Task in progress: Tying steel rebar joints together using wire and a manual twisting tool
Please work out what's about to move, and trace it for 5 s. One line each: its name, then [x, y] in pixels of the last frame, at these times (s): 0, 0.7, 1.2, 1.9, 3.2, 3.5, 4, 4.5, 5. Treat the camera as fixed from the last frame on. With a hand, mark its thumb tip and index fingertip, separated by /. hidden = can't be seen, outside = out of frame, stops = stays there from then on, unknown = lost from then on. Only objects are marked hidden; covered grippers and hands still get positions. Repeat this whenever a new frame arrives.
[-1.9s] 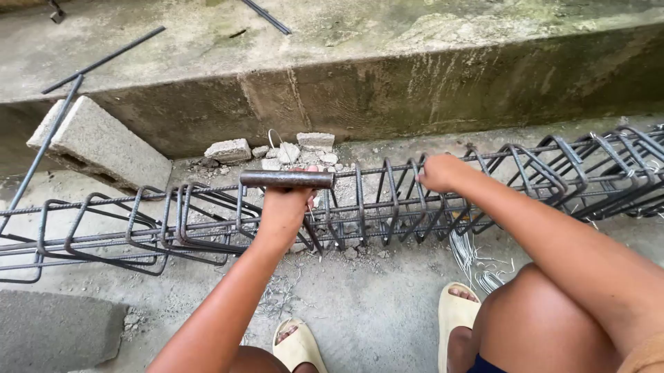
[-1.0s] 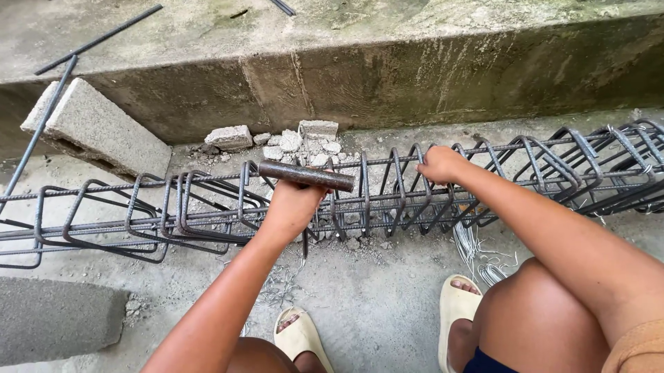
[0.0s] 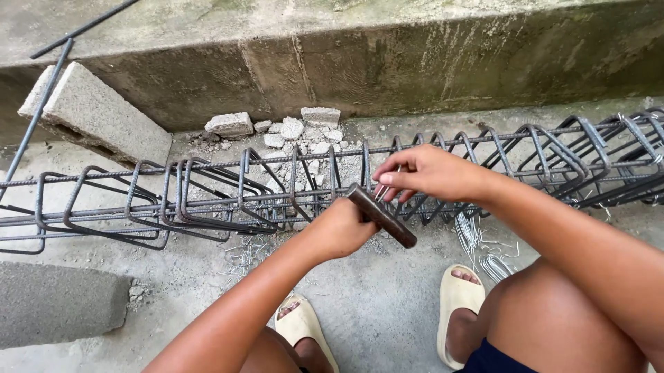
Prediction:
T-handled steel wire twisting hook: [376, 216] [370, 239] [368, 236] [366, 233] [342, 202] [343, 195] [353, 178] [357, 175] [394, 194]
short piece of tie wire: [387, 186] [387, 228] [387, 219] [384, 213] [371, 206] hidden hidden hidden hidden
left hand: [374, 227]/[378, 222] [373, 234]/[370, 219] [369, 231]/[363, 233] [375, 224]/[362, 227] [365, 199]/[375, 206] [364, 189]/[373, 199] [372, 184]/[375, 191] [377, 189]/[379, 180] [349, 178]/[354, 176]
right hand: [386, 179]/[378, 180] [396, 237]/[392, 212] [400, 220]/[402, 217] [397, 217]/[394, 216] [386, 176]/[390, 172] [395, 173]/[393, 173] [379, 198]/[377, 206] [371, 187]/[370, 155] [411, 197]/[400, 181]

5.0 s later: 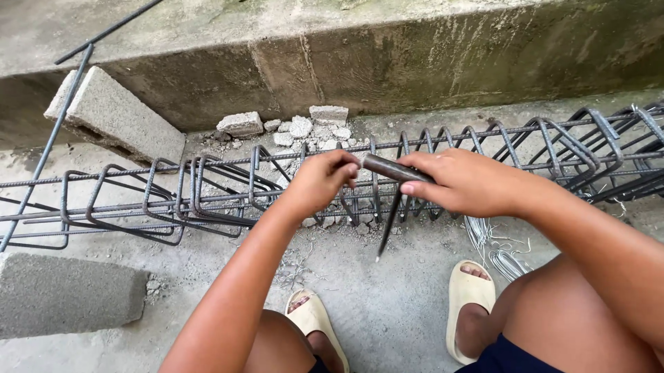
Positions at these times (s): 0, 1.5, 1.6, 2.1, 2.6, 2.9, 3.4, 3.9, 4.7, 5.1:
T-handled steel wire twisting hook: [398, 184] [448, 206] [448, 209] [454, 204] [459, 201] [459, 203] [489, 184] [463, 170] [461, 162] [456, 161]
rectangular rebar stirrup: [375, 183] [377, 172] [377, 173] [383, 171] [384, 171] [383, 174] [381, 172] stops
left hand: [354, 169]/[359, 167] [357, 176]/[357, 183] [358, 177]/[356, 184] [363, 186]/[356, 190] [358, 186]/[356, 191] [361, 188]/[353, 190] [357, 174]/[351, 186] [357, 171]/[348, 181] [353, 183]/[352, 186] [383, 194]/[360, 171]
right hand: [415, 186]/[404, 171] [459, 221]/[458, 207] [460, 223]/[456, 208] [465, 217]/[463, 203] [466, 212]/[463, 198] [468, 214]/[460, 199] [510, 192]/[494, 189] [491, 168]/[478, 168] [487, 132]/[477, 151] [479, 126]/[468, 149]

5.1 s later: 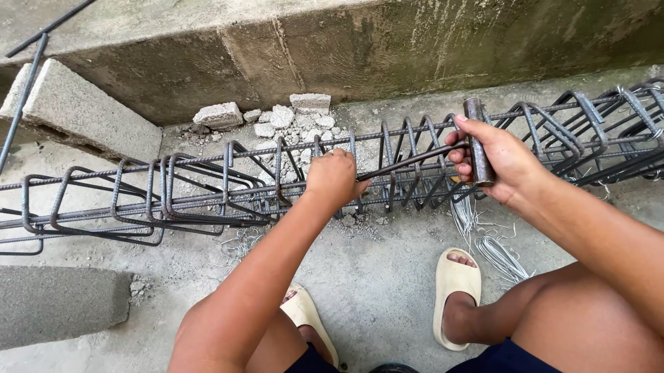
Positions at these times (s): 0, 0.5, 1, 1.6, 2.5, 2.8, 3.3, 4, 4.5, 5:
T-handled steel wire twisting hook: [439, 151] [436, 156] [430, 181] [421, 224] [412, 236] [415, 238] [419, 245] [415, 242] [407, 217] [405, 213]
left hand: [367, 186]/[343, 164] [362, 188]/[344, 170] [359, 182]/[342, 174] [355, 185]/[345, 178] [375, 143]/[379, 128] [371, 138]/[368, 132] [365, 133]/[358, 133] [344, 130]/[346, 117] [312, 164]/[305, 157] [313, 207]/[303, 194]
right hand: [460, 113]/[450, 138] [455, 149]/[480, 84] [470, 203]/[458, 170] [455, 252]/[420, 244] [440, 268]/[435, 260] [446, 270]/[439, 260] [454, 290]/[438, 266] [449, 286]/[441, 276] [432, 266]/[435, 253] [427, 257]/[430, 242]

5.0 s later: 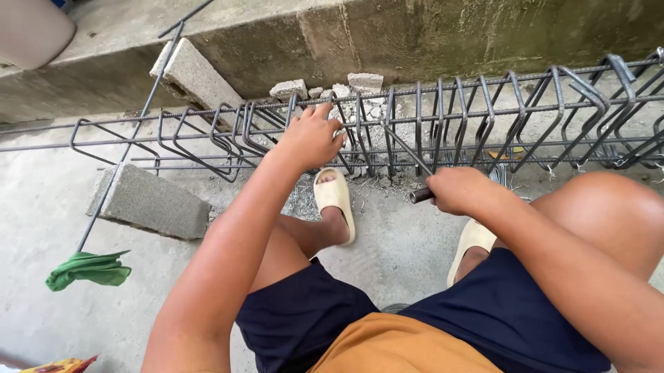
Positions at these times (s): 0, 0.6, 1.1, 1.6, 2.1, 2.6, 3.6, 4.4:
T-handled steel wire twisting hook: [421, 165] [421, 165] [408, 192] [406, 188] [407, 190] [402, 186] [416, 194] [420, 207]
rectangular rebar stirrup: [389, 124] [389, 124] [389, 124] [389, 124] [389, 124] [386, 127] [388, 139] [390, 137]
left hand: [342, 136]/[336, 131] [326, 151]/[323, 145] [333, 141]/[333, 137] [339, 159]/[344, 159] [334, 157]/[337, 160] [373, 119]/[361, 125] [390, 111]/[382, 124] [389, 107]/[385, 126]
right hand: [435, 204]/[442, 194] [437, 205]/[442, 193] [416, 238]/[420, 220] [415, 230]/[417, 212] [421, 230]/[414, 210] [418, 228]/[408, 189] [431, 234]/[430, 223] [434, 247]/[433, 242]

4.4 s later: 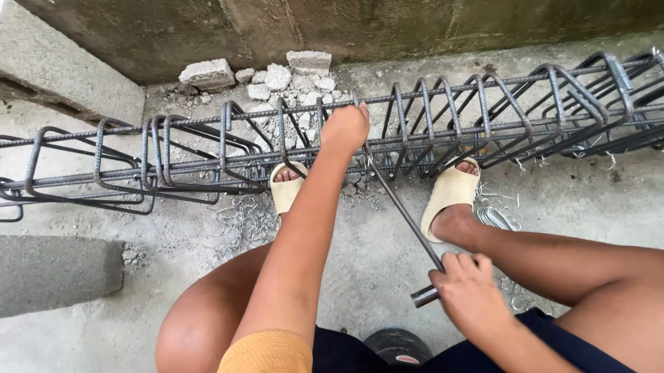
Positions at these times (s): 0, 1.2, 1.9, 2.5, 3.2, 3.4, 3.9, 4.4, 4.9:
T-handled steel wire twisting hook: [418, 235] [414, 232] [395, 237] [394, 237] [394, 238] [395, 240] [393, 241] [391, 243] [399, 241]
short piece of tie wire: [366, 151] [366, 151] [366, 151] [356, 159] [354, 158] [357, 159] [355, 157] [357, 151] [357, 159]
left hand: [362, 106]/[356, 127] [368, 106]/[358, 128] [359, 113]/[354, 130] [353, 157]/[355, 135] [349, 150]/[336, 171] [354, 155]/[356, 178] [353, 161]/[360, 170] [355, 138]/[347, 171] [375, 107]/[379, 92]
right hand: [444, 286]/[440, 278] [435, 283]/[418, 267] [404, 292]/[397, 276] [407, 292]/[397, 275] [407, 290]/[399, 270] [406, 291]/[397, 270] [404, 297]/[397, 271] [398, 302]/[399, 289] [406, 300]/[406, 288]

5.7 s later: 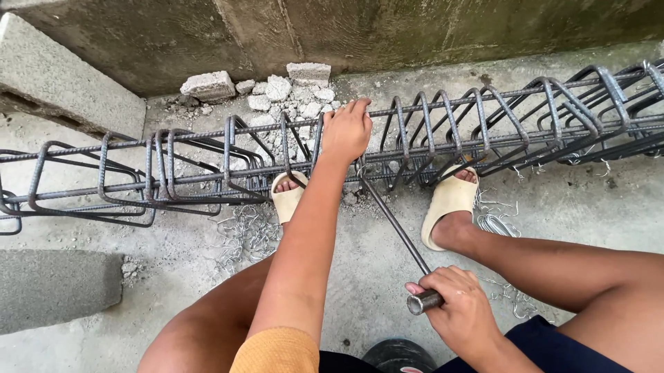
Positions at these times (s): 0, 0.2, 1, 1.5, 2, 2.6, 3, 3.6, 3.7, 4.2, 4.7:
T-handled steel wire twisting hook: [410, 245] [408, 246] [458, 201] [460, 185] [453, 183] [441, 161] [433, 152] [447, 164] [448, 162] [444, 119] [454, 90]
short piece of tie wire: [360, 169] [361, 169] [368, 158] [366, 153] [366, 157] [366, 162] [368, 164] stops
left hand: [364, 116]/[365, 101] [365, 116]/[365, 102] [365, 115]/[364, 100] [375, 112]/[381, 97] [442, 166]/[414, 183] [366, 102]/[369, 95] [365, 108]/[359, 115] [358, 107]/[352, 113] stops
right hand: [409, 293]/[422, 295] [416, 302]/[418, 296] [529, 182]/[504, 209] [533, 161]/[503, 180] [524, 183]/[523, 164] [476, 185]/[459, 159] [465, 173]/[456, 149] [485, 186]/[475, 168] [485, 183]/[475, 161] [480, 112]/[484, 90] [478, 51]/[495, 57]

